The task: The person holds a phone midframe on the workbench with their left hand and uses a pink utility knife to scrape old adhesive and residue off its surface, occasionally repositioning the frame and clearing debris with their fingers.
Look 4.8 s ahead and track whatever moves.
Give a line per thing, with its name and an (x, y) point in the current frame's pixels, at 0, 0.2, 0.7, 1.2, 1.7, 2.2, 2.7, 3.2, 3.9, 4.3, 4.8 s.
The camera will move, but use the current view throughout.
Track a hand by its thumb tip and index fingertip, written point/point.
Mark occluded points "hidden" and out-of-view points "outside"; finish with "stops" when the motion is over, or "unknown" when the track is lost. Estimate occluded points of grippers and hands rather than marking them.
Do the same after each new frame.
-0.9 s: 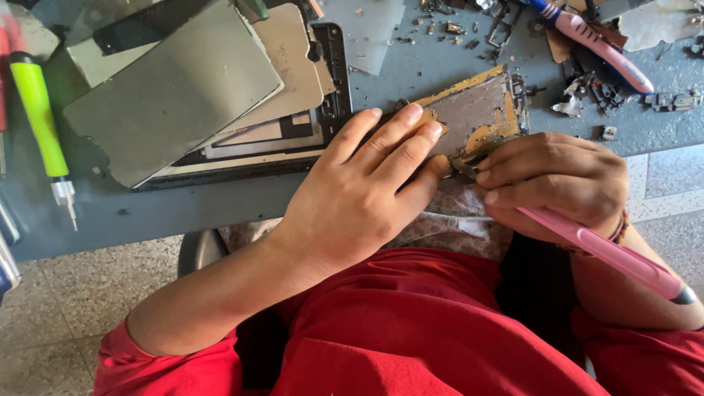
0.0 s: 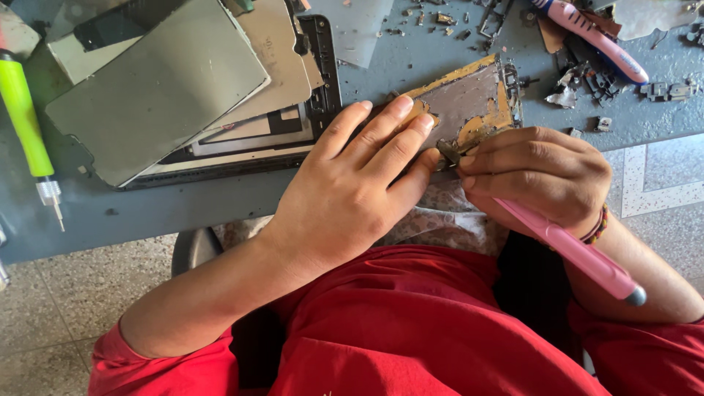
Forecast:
pink utility knife: (553, 234) (583, 233) (561, 232) (569, 230) (571, 231) (565, 232) (575, 230) (574, 227) (576, 227) (569, 225) (578, 216)
right hand: (463, 180)/(473, 181) (474, 185)/(491, 184) (468, 184)/(480, 183) (469, 185)/(485, 184) (468, 186)/(486, 185) (468, 184)/(485, 185) (470, 178)/(489, 179) (466, 179)/(484, 178) (465, 176)/(483, 177) (469, 175)/(485, 173) (477, 178)/(494, 174)

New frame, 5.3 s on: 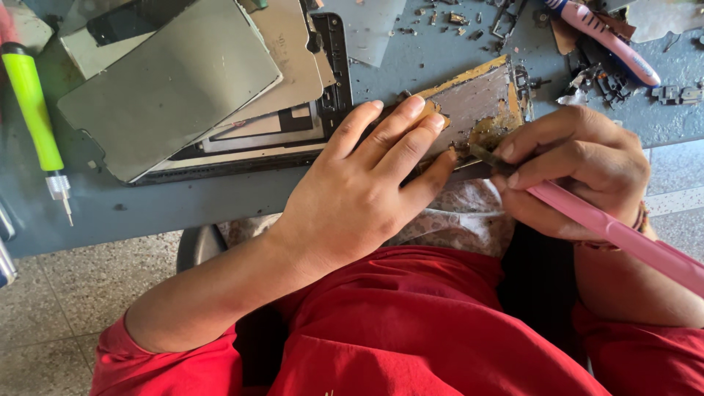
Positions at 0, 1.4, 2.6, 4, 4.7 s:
pink utility knife: (600, 223) (576, 231) (507, 200) (502, 197) (469, 186)
left hand: (427, 179)/(444, 155) (431, 176)/(443, 155) (430, 176)/(428, 165) (426, 181)/(429, 162) (429, 175)/(434, 158)
right hand: (495, 177)/(516, 174) (467, 186)/(488, 178) (488, 155)/(470, 135) (469, 156)/(479, 131) (487, 150)/(496, 128)

